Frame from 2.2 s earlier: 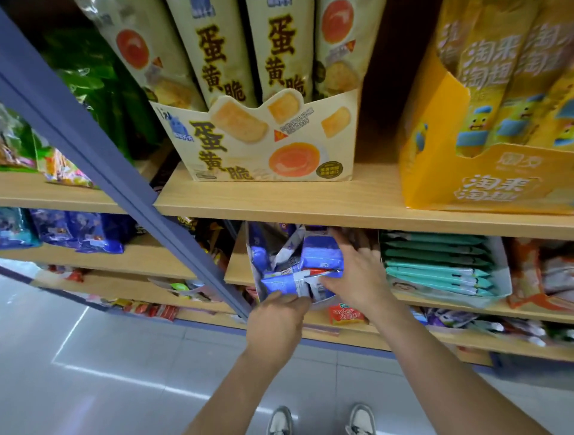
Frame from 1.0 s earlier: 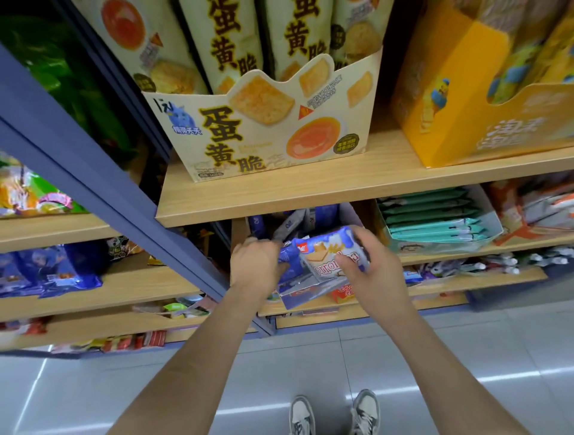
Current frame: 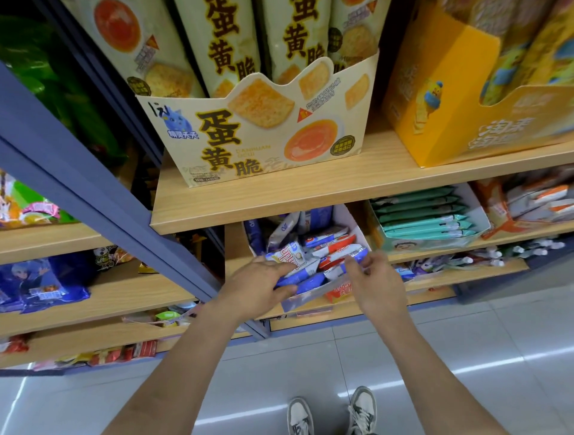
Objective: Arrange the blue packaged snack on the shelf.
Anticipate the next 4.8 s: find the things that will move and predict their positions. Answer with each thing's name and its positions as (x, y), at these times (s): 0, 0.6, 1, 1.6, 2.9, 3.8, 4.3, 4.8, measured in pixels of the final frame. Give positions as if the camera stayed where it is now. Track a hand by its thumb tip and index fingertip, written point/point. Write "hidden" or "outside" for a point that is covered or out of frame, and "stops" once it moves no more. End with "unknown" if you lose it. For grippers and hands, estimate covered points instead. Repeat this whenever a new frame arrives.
blue and white wafer packet: (346, 263) (360, 248) stops
blue and white wafer packet: (298, 272) (301, 271) (303, 255) (303, 264) (305, 276) (310, 277) stops
left hand: (297, 285)/(294, 261) (290, 254)/(302, 250) (297, 261)/(285, 251) (283, 258)/(311, 259) (287, 252)/(274, 257) (281, 246)/(278, 235) (263, 245)/(243, 259) (275, 230)/(267, 251)
right hand: (346, 256)/(361, 265) (309, 260)/(331, 229) (315, 260)/(325, 246) (319, 260)/(329, 238) (316, 260)/(307, 260) (334, 259)/(338, 234) (323, 277)/(336, 263) (321, 277)/(361, 238)

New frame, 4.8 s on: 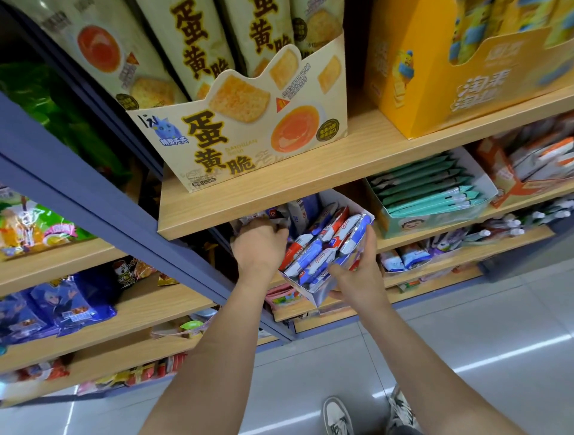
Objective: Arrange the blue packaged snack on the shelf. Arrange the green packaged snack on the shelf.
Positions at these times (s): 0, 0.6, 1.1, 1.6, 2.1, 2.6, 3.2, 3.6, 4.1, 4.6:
blue snack display box: (309, 242) (310, 244) (311, 248) (313, 254) (312, 253) (311, 254) (310, 254) (310, 246) (296, 234) (295, 234)
left hand: (280, 225)/(274, 246) (288, 237)/(276, 221) (289, 233)/(276, 246) (308, 230)/(307, 230) (313, 238)/(303, 238) (280, 241)/(267, 253) (328, 245)/(318, 219) (348, 306)/(348, 259) (289, 260)/(304, 230) (309, 262)/(319, 224)
right hand: (330, 264)/(364, 221) (333, 259)/(357, 216) (356, 260)/(373, 221) (358, 272)/(376, 236) (358, 253)/(373, 249) (361, 247)/(375, 256) (374, 245)/(381, 227) (382, 242)/(387, 237) (336, 259)/(335, 233) (408, 250)/(424, 210)

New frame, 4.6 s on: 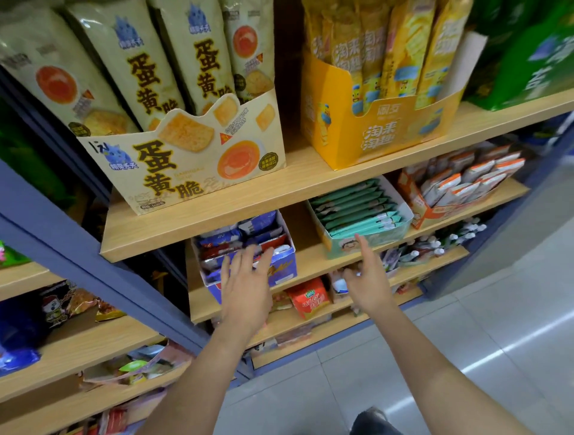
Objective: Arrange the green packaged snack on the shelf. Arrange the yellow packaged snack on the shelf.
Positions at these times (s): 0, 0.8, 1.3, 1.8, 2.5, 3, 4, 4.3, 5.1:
teal snack display box: (360, 215) (352, 222) (346, 227) stops
green seaweed cracker box: (525, 63) (525, 63) (525, 63) (525, 63) (525, 63) (532, 85) (526, 76) stops
yellow snack display box: (381, 112) (381, 112) (381, 112) (381, 112) (381, 112) (381, 112) (398, 105) (394, 112) (379, 120)
left hand: (258, 283)/(268, 246) (332, 242)/(321, 243) (467, 213)/(457, 188) (436, 194)/(437, 175) outside outside (459, 53)/outside (420, 58)/(381, 34) (395, 54)/(370, 7)
right hand: (346, 267)/(357, 231) (395, 242)/(386, 217) (496, 190)/(499, 170) (494, 189)/(481, 180) outside outside outside (481, 8)/outside (429, 39)/outside

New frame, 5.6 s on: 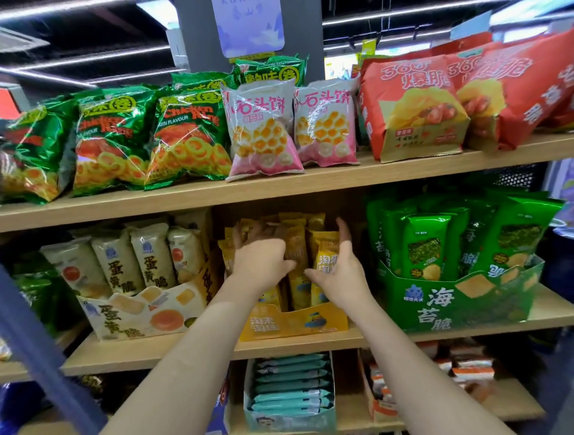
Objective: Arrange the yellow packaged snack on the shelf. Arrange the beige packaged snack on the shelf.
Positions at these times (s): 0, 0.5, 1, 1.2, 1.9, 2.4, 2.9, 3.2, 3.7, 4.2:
yellow snack display box: (289, 307) (293, 307) (288, 305) (294, 301) (304, 299) (304, 299) (304, 299) (304, 299) (297, 298) (305, 292)
beige egg yolk cracker box: (142, 308) (142, 308) (142, 308) (142, 308) (172, 326) (171, 370) (208, 348) (212, 325) (205, 304) (202, 302)
left hand: (295, 256)/(280, 248) (300, 258)/(285, 254) (240, 264)/(233, 265) (236, 261)/(232, 258) (164, 329)/(171, 308) (149, 384)/(155, 374) (99, 361)/(83, 364) (106, 331)/(94, 336) (115, 317)/(105, 306) (115, 314)/(103, 300)
right hand: (305, 270)/(342, 217) (308, 261)/(330, 218) (276, 284)/(269, 251) (257, 287)/(253, 266) (191, 308)/(184, 272) (153, 350)/(168, 278) (166, 328)/(188, 295) (159, 332)/(187, 282) (227, 324)/(240, 286) (250, 320)/(250, 288)

